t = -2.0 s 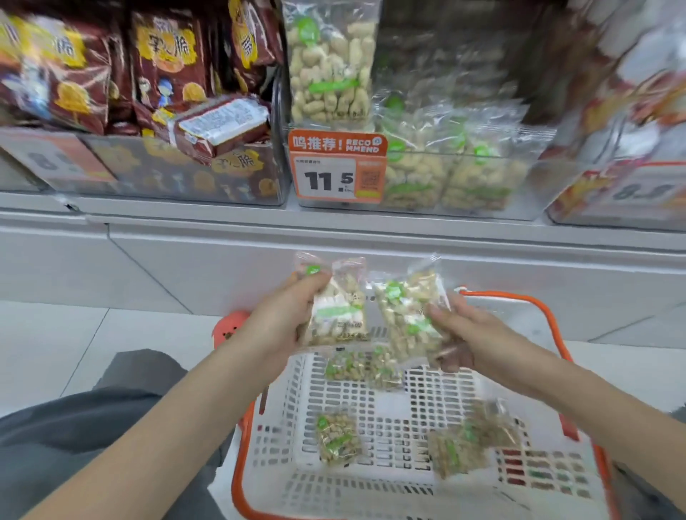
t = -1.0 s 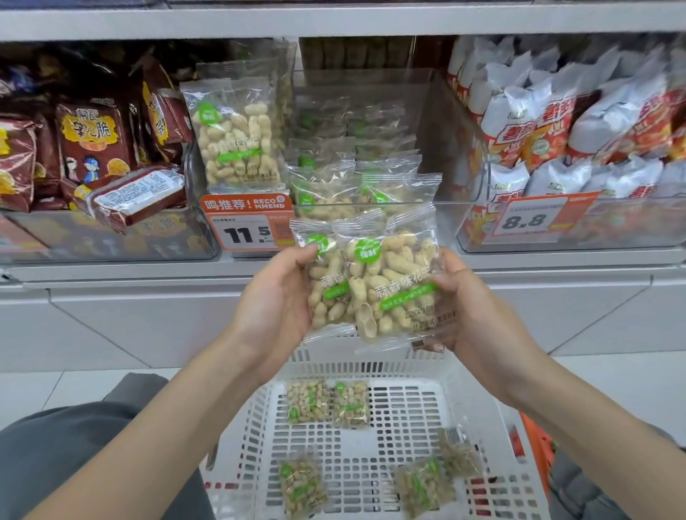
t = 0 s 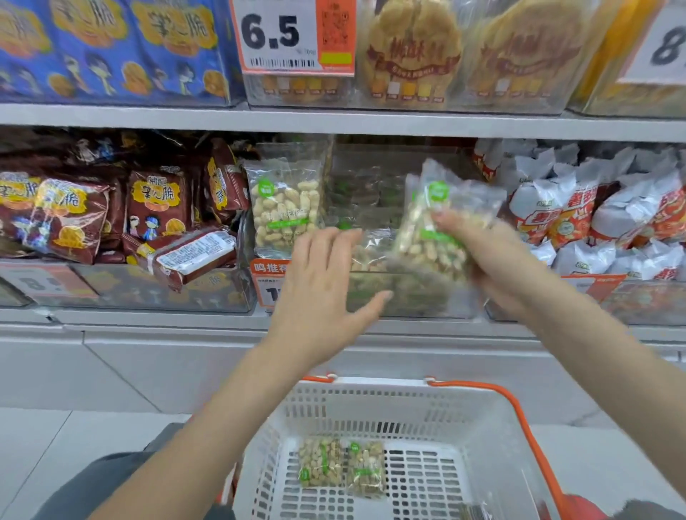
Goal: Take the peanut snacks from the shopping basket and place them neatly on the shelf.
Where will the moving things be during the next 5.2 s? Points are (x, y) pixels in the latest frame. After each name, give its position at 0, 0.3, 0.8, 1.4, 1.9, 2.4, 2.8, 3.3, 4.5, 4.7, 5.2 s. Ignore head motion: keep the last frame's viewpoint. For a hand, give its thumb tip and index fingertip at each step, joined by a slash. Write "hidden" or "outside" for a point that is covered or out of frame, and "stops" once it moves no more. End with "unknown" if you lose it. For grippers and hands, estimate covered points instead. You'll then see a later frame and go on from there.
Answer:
clear peanut packet with green label: (442, 225) (382, 161) (361, 159) stops
clear peanut packet with green label: outside outside outside outside outside outside outside outside (371, 389) (353, 372) (364, 351)
clear peanut packet with green label: outside outside outside outside outside outside outside outside (442, 432) (436, 418) (427, 379)
left hand: (388, 288)/(356, 233) (362, 315)/(357, 264) (376, 296)/(363, 263) (376, 290)/(365, 245) (374, 291)/(363, 249) (373, 293)/(361, 255) (389, 326)/(384, 303) outside/(316, 502) (385, 300)/(342, 352) (370, 290)/(346, 333) (390, 311)/(403, 326)
right hand: (429, 220)/(426, 215) (367, 140)/(402, 126) (349, 157)/(370, 138) (352, 166)/(384, 137) (355, 156)/(374, 135) (363, 162)/(381, 142) (388, 263)/(394, 210) outside (424, 466)/(407, 417) (427, 451)/(405, 393) (422, 419)/(402, 358)

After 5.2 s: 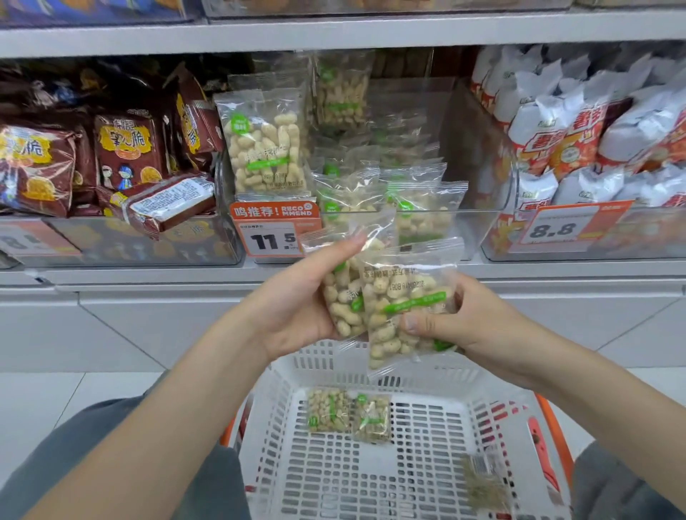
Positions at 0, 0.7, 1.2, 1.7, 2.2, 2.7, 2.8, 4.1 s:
clear peanut packet with green label: (345, 281) (348, 286) (384, 285) hidden hidden hidden hidden hidden
clear peanut packet with green label: (409, 302) (419, 301) (431, 314) (439, 300) (410, 289) (413, 102) (391, 94) (340, 105)
left hand: (373, 241)/(391, 262) (351, 246)/(373, 264) (366, 230)/(408, 265) (439, 334)/(437, 286) (425, 343)/(404, 265) (372, 244)/(345, 205) (372, 244)/(348, 206) (373, 252)/(354, 207)
right hand: (405, 343)/(391, 295) (425, 327)/(417, 262) (429, 282)/(428, 247) (414, 251)/(452, 186) (392, 327)/(405, 261) (386, 126)/(425, 88) (360, 106)/(404, 76) (332, 119)/(377, 84)

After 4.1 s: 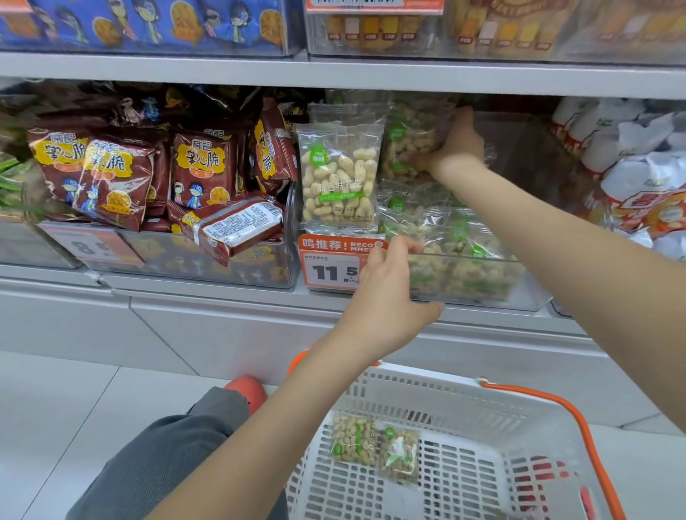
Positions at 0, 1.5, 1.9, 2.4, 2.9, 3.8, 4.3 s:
clear peanut packet with green label: (354, 439) (354, 439) (354, 439) (354, 439) (354, 439) (353, 441) (367, 428)
clear peanut packet with green label: (400, 452) (400, 452) (400, 452) (400, 452) (400, 452) (396, 451) (415, 444)
left hand: (444, 300)/(425, 249) (437, 304)/(420, 249) (437, 306)/(419, 249) (435, 302)/(420, 250) (408, 384)/(413, 364) (360, 443)/(325, 445) (374, 442)/(358, 421)
right hand: (401, 150)/(451, 118) (425, 118)/(441, 115) (416, 123)/(443, 112) (422, 142)/(448, 130) (440, 315)/(440, 275) (389, 459)/(404, 457) (408, 451)/(422, 439)

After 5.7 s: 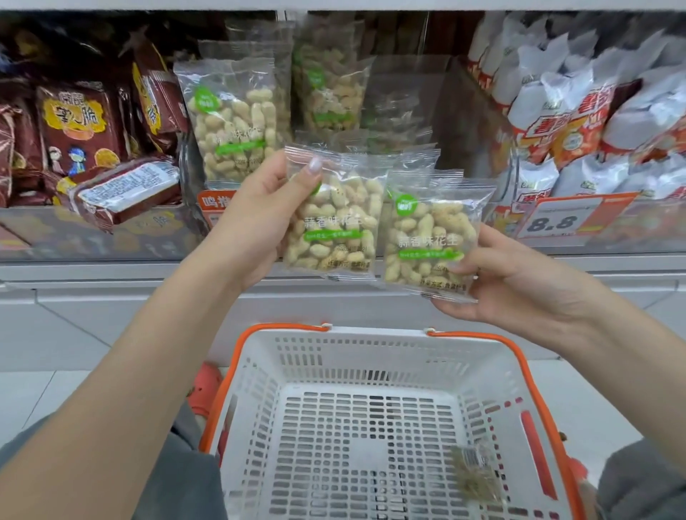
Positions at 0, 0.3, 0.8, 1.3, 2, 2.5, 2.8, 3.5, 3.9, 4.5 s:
clear peanut packet with green label: (336, 218) (342, 235) hidden hidden hidden hidden hidden hidden hidden hidden
clear peanut packet with green label: (433, 236) (434, 236) (396, 246) (328, 141) (333, 94) (334, 106) (341, 106) (331, 120) stops
clear peanut packet with green label: (477, 473) (477, 473) (477, 473) (477, 473) (477, 473) (477, 473) (477, 473) (477, 473) (466, 471) (390, 371)
left hand: (317, 163)/(323, 181) (327, 189)/(344, 197) (411, 255)/(385, 215) (339, 159)/(278, 120) (310, 222)/(315, 181) (311, 227)/(315, 189) (312, 231)/(318, 194) (342, 287)/(363, 271) (346, 431)/(365, 413) (411, 355)/(409, 369)
right hand: (440, 272)/(416, 222) (455, 238)/(420, 220) (394, 247)/(415, 198) (322, 142)/(331, 115) (317, 92)/(365, 61) (325, 101)/(369, 26) (331, 100)/(375, 54) (377, 199)/(400, 157) (456, 470)/(459, 434) (387, 395)/(392, 359)

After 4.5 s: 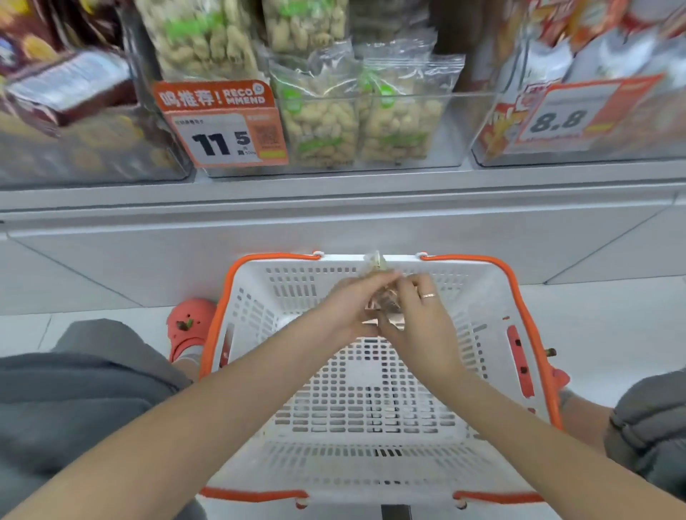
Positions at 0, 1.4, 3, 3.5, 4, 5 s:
clear peanut packet with green label: (383, 289) outside outside outside outside outside
clear peanut packet with green label: (200, 34) (200, 34) (200, 34) (200, 34) (200, 34) (189, 20)
left hand: (403, 273)/(401, 287) (282, 124)/(273, 119) (319, 121)/(299, 34) (311, 113)/(304, 31) (301, 135)/(284, 33) (300, 131)/(284, 48)
right hand: (379, 315)/(384, 281) outside outside/(464, 25) outside/(401, 30) outside outside

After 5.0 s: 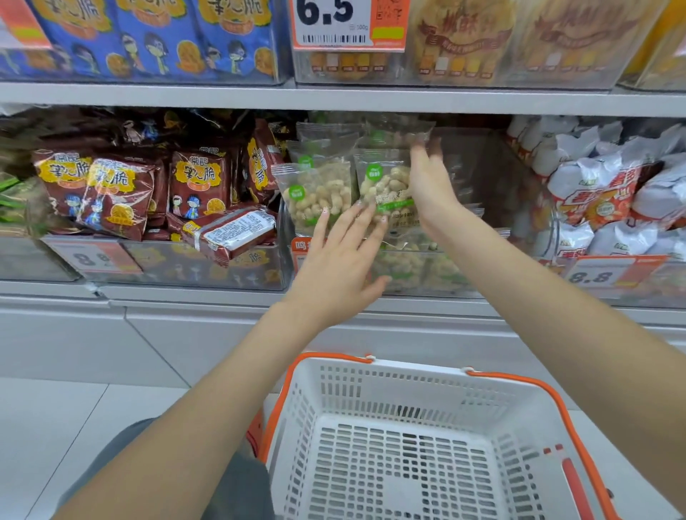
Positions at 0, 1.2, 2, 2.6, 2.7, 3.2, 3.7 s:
clear peanut packet with green label: (318, 195) (331, 186) (329, 185) stops
left hand: (387, 271)/(380, 216) (325, 222)/(332, 160) (332, 213)/(332, 150) (384, 238)/(382, 190) (382, 241)/(381, 191) (393, 247)/(390, 194) (385, 252)/(386, 203)
right hand: (418, 132)/(434, 133) (363, 217)/(424, 155) (365, 238)/(408, 153) (393, 207)/(441, 148) (457, 184)/(505, 147) (464, 183)/(474, 205) (465, 186)/(477, 202)

